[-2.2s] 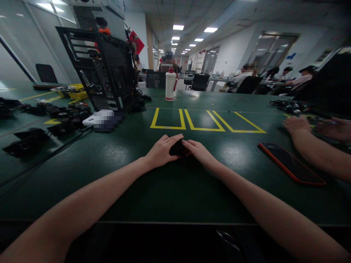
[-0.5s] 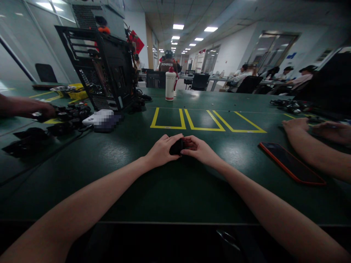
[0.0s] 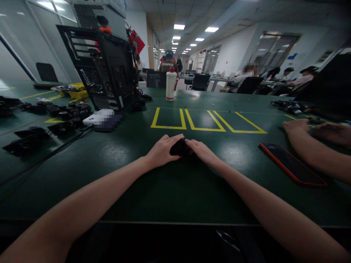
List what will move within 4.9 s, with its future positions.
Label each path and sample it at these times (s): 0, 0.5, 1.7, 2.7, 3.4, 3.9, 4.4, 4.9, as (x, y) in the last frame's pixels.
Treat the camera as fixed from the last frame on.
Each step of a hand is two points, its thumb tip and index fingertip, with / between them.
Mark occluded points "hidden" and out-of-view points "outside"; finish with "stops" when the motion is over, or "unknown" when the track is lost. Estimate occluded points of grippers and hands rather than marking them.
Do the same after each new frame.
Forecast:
right hand: (186, 139)/(185, 149) (182, 144)/(181, 144) (184, 153)/(180, 145) (184, 145)/(182, 146) (182, 147)/(183, 154) (184, 148)/(183, 144) (183, 149)/(180, 148) (185, 142)/(185, 151)

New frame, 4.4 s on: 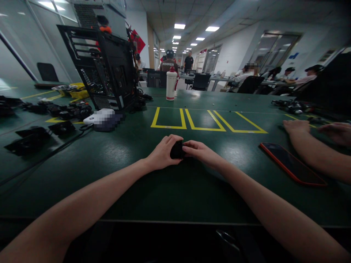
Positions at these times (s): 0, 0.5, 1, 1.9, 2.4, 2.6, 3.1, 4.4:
right hand: (183, 148)/(180, 147) (185, 142)/(186, 150) (184, 144)/(183, 147) (183, 151)/(184, 156) (184, 154)/(181, 146) (184, 149)/(182, 149) (184, 157)/(182, 144) (183, 157)/(181, 144)

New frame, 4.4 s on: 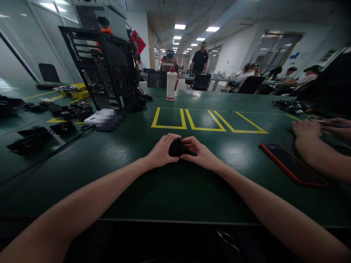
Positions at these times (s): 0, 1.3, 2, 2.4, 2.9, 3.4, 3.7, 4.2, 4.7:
right hand: (183, 157)/(181, 144) (183, 149)/(182, 140) (183, 152)/(182, 143) (182, 147)/(181, 140) (182, 152)/(180, 144) (182, 145)/(180, 144) stops

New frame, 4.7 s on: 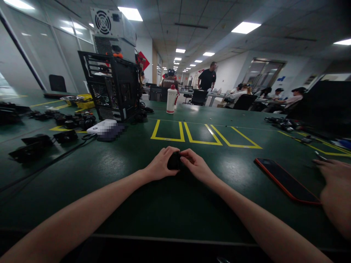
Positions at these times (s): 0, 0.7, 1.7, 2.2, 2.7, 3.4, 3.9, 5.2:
right hand: (182, 159)/(179, 156) (181, 159)/(181, 156) (180, 168)/(178, 157) (182, 153)/(180, 157) (180, 155)/(177, 156) (181, 156)/(176, 151) stops

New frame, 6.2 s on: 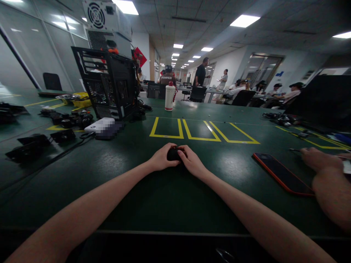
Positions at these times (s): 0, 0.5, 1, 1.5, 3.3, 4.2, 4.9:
black plastic housing: (173, 154) (173, 155) (174, 155) (187, 197) hidden hidden hidden
small black plastic end piece: (180, 153) (186, 153) (186, 158) (204, 202) hidden hidden hidden
black plastic housing: hidden hidden hidden hidden (69, 182) (175, 151) (175, 151)
left hand: (179, 163)/(178, 147) (180, 162)/(178, 146) (179, 162)/(179, 145) (193, 213)/(196, 179) (90, 180)/(91, 168) (180, 161)/(182, 141) (179, 159)/(183, 143)
right hand: (179, 151)/(177, 150) (189, 146)/(184, 145) (184, 160)/(182, 153) (204, 211)/(194, 191) (207, 195)/(198, 186) (180, 157)/(179, 145) (181, 154)/(179, 145)

